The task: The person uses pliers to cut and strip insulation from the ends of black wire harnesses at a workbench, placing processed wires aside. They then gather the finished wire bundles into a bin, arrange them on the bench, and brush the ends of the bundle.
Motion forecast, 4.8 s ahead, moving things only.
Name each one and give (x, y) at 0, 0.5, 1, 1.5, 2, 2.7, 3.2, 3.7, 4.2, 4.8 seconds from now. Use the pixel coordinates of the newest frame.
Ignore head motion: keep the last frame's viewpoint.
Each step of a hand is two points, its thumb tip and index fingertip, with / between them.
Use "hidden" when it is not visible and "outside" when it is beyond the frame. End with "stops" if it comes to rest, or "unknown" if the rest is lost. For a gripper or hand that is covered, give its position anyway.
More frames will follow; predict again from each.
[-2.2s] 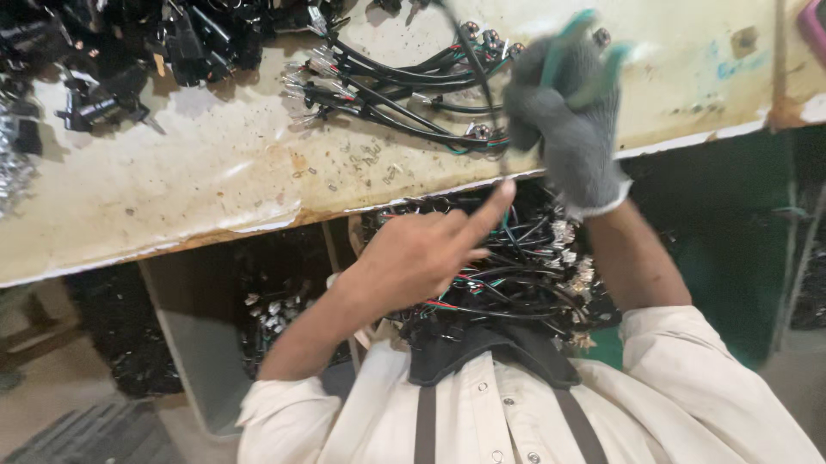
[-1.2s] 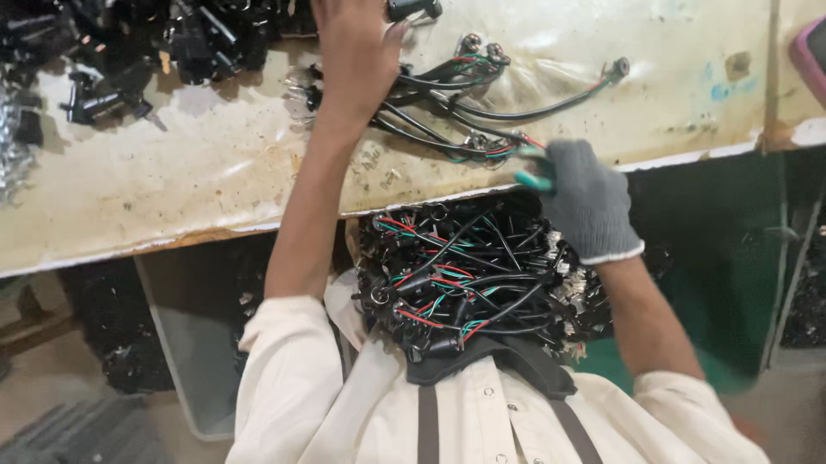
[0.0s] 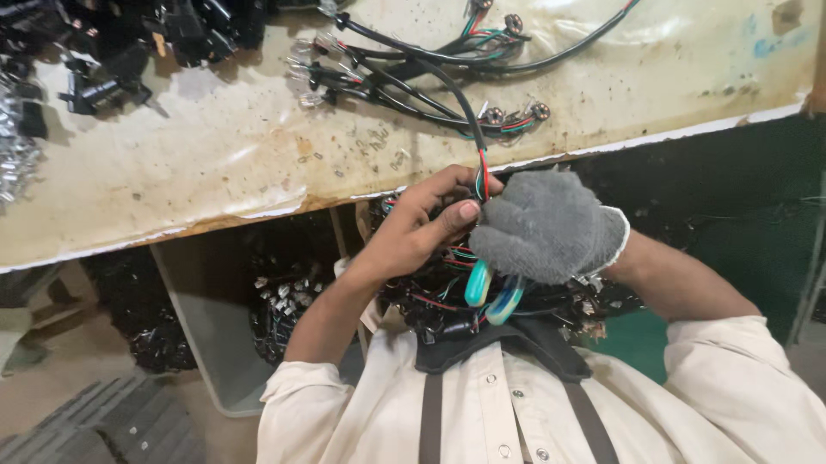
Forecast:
teal-handled pliers: (497, 277) (658, 202) (514, 10) (541, 153) (536, 128) (590, 188) (602, 96) (536, 131) (545, 129) (586, 87)
black wire harness: (452, 88) (438, 109) (463, 101) (542, 271) hidden hidden hidden hidden hidden hidden
black wire harness: hidden hidden hidden hidden (425, 109) (418, 137) (469, 97) hidden hidden hidden
black wire harness: hidden hidden hidden hidden hidden (433, 81) (433, 81) (433, 81) (433, 81) (457, 77)
black ignition lock barrel: (454, 206) (449, 215) (450, 268) (450, 319) hidden hidden hidden hidden hidden hidden
black ignition lock barrel: hidden hidden hidden hidden outside (467, 195) hidden hidden hidden hidden
left hand: (474, 206)/(487, 184) (466, 224)/(471, 197) (499, 264)/(496, 179) (451, 96)/(466, 62) outside (488, 203)/(489, 177) (489, 241)/(505, 176) unknown
right hand: (501, 238)/(490, 229) (506, 194)/(511, 197) (480, 14)/(477, 28) (555, 139)/(551, 129) (543, 130)/(547, 101) (537, 179)/(534, 185) (525, 140)/(531, 107) (526, 134)/(535, 110) (531, 127)/(542, 107) (541, 110)/(549, 91)

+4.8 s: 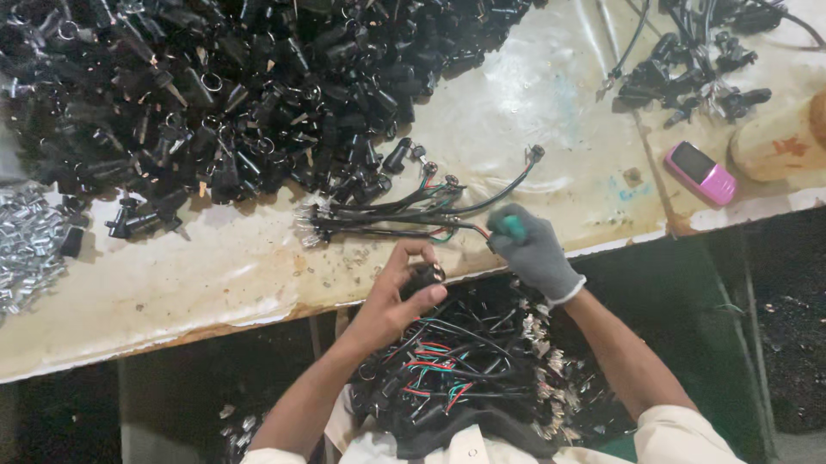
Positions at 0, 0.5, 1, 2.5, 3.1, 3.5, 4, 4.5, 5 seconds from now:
teal-handled pliers: (512, 229) (445, 351) (461, 317) (506, 249) (532, 332) (524, 349) (585, 279) (480, 243) (461, 281)
black wire harness: (413, 220) (375, 236) (382, 245) (367, 239) (381, 246) (375, 253) (376, 250) (460, 354) hidden
black wire harness: (387, 233) (387, 233) (387, 233) (387, 233) (387, 233) (387, 233) (387, 233) (387, 233) (396, 247)
black ignition lock barrel: (423, 277) (425, 290) (428, 288) (443, 290) (449, 303) (451, 316) (443, 323) hidden hidden
left hand: (435, 280)/(433, 252) (430, 282)/(444, 274) (433, 298)/(435, 291) (438, 280)/(451, 282) (449, 287)/(462, 288) (449, 294)/(464, 299) (435, 311)/(457, 303) (448, 397)/(454, 342) (395, 153)/(386, 143)
right hand: (483, 245)/(487, 232) (455, 323)/(440, 307) (445, 308)/(443, 290) (465, 269)/(470, 261) (477, 321)/(478, 313) (490, 328)/(495, 325) (504, 288)/(507, 280) (472, 235)/(462, 222) (475, 264)/(464, 256)

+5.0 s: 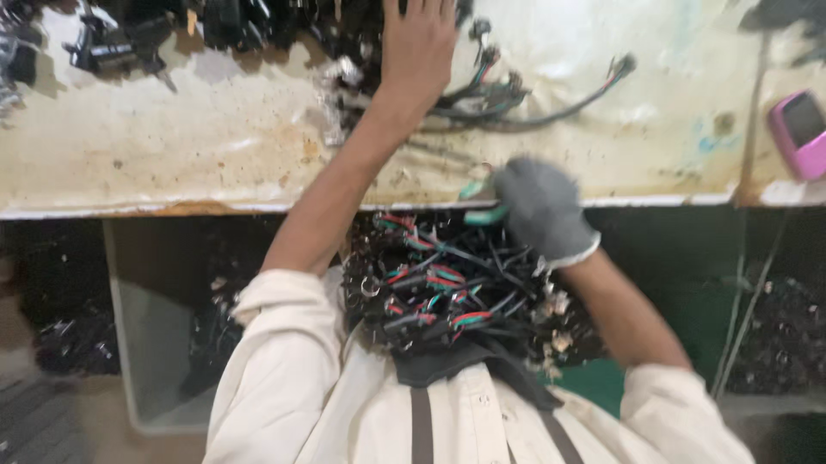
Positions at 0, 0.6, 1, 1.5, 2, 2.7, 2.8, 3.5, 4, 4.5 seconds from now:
teal-handled pliers: (488, 202) (494, 179) (561, 274) (661, 255) (597, 116) (498, 201) (500, 201) (515, 174) (540, 223) (585, 157)
black wire harness: (432, 151) (416, 151) (423, 179) (409, 192) (562, 336) hidden hidden hidden hidden hidden
black wire harness: hidden hidden hidden hidden hidden (432, 152) (430, 154) (455, 127) (399, 159) (438, 149)
black ignition lock barrel: hidden (445, 199) (453, 230) (458, 230) hidden hidden hidden hidden hidden hidden
left hand: (444, 23)/(436, 4) (469, 213)/(463, 211) (469, 235)/(480, 210) (475, 239)/(481, 218) (449, 293)/(467, 248) (388, 80)/(368, 48) (385, 80)/(365, 50) (455, 219)/(469, 192) (467, 234)/(466, 202) (451, 265)/(492, 208)
right hand: (508, 186)/(499, 174) (500, 183)/(507, 153) (503, 258)/(513, 244) (564, 231)/(558, 252) (569, 115)/(573, 96) (498, 197)/(495, 174) (508, 201)/(498, 178) (513, 179)/(516, 162) (505, 203)/(514, 193) (522, 154)/(534, 139)

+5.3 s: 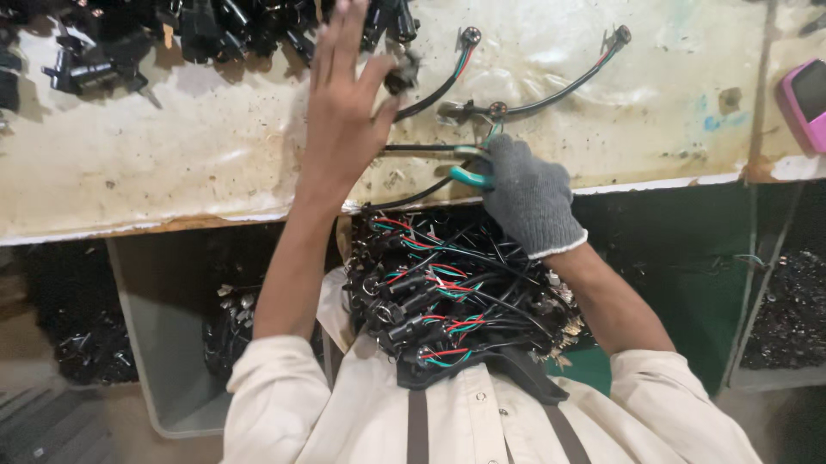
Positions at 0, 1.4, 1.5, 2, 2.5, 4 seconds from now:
teal-handled pliers: (474, 168) (631, 223) (627, 198) (479, 167) (491, 183) (463, 275)
black wire harness: (419, 148) (402, 186) (402, 188) (506, 312) hidden hidden
black wire harness: (426, 192) (426, 192) (426, 192) (413, 170) (410, 156) (417, 123)
black ignition lock barrel: (400, 77) (446, 240) (446, 247) hidden hidden hidden
left hand: (402, 101)/(393, 74) (462, 256)/(469, 221) (466, 262)/(471, 212) (444, 323)/(440, 276) (390, 20)/outside (458, 228)/(464, 201)
right hand: (485, 178)/(494, 158) (481, 227)/(486, 213) (479, 221)/(483, 204) (486, 166)/(479, 146) (510, 181)/(493, 161) (466, 243)/(461, 222)

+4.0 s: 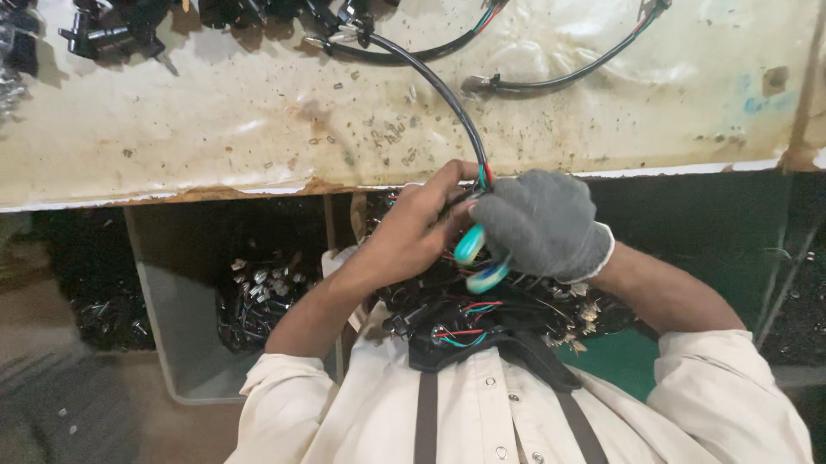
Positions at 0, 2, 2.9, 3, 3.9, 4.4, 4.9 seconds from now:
teal-handled pliers: (481, 258) (632, 105) (570, 136) (620, 112) (701, 225) (669, 302) (480, 89)
black wire harness: (578, 75) (549, 100) (521, 55) (528, 51) (439, 116) (406, 92) (524, 248)
black wire harness: (426, 54) (426, 54) (426, 54) (426, 54) (426, 54) (426, 54) (390, 86)
black ignition lock barrel: hidden outside (436, 182) (432, 182) (469, 231) (461, 218) hidden
left hand: (478, 209)/(485, 182) outside (457, 180)/(457, 184) (457, 181)/(460, 181) (484, 241)/(493, 203) (488, 224)/(489, 136) (447, 250)/(453, 215)
right hand: (486, 225)/(483, 203) (629, 106)/(631, 88) (577, 135)/(591, 117) (593, 112)/(597, 109) (527, 220)/(532, 223) (539, 207)/(544, 193) (497, 84)/(484, 64)

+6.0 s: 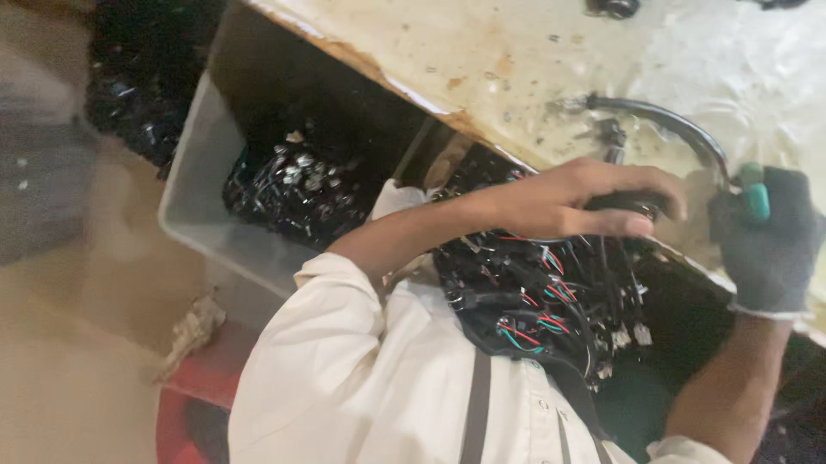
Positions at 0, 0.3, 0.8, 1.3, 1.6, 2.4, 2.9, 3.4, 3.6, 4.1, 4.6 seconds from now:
teal-handled pliers: (754, 196) (616, 305) (794, 374) (779, 168) hidden hidden hidden hidden hidden hidden hidden
bundle of black wire harnesses: (542, 284) (542, 284) (542, 284) (542, 284) (530, 308) (512, 282) (514, 300) (509, 284) (496, 283) (516, 293) (518, 275)
black wire harness: (665, 116) (669, 97) (585, 183) (629, 277) hidden hidden hidden hidden hidden hidden hidden
black ignition lock barrel: (626, 204) (608, 227) (592, 253) hidden hidden hidden hidden hidden hidden hidden hidden
left hand: (648, 233)/(672, 207) (621, 251)/(649, 224) (601, 279)/(629, 246) (557, 270)/(581, 236) (562, 303)/(586, 246) (469, 346)/(547, 306) (476, 323)/(577, 279) (499, 304)/(558, 266) (489, 310)/(554, 270) (501, 305)/(566, 267) (552, 313)/(610, 260)
right hand: (718, 203)/(741, 198) (624, 267)/(638, 252) (601, 266)/(625, 250) (719, 229)/(784, 207) (580, 281)/(593, 257) (571, 214)/(577, 202) (568, 293)/(573, 282) (622, 313)/(632, 293) (571, 225)/(582, 222) (575, 356)/(593, 327) (543, 323)/(625, 302)

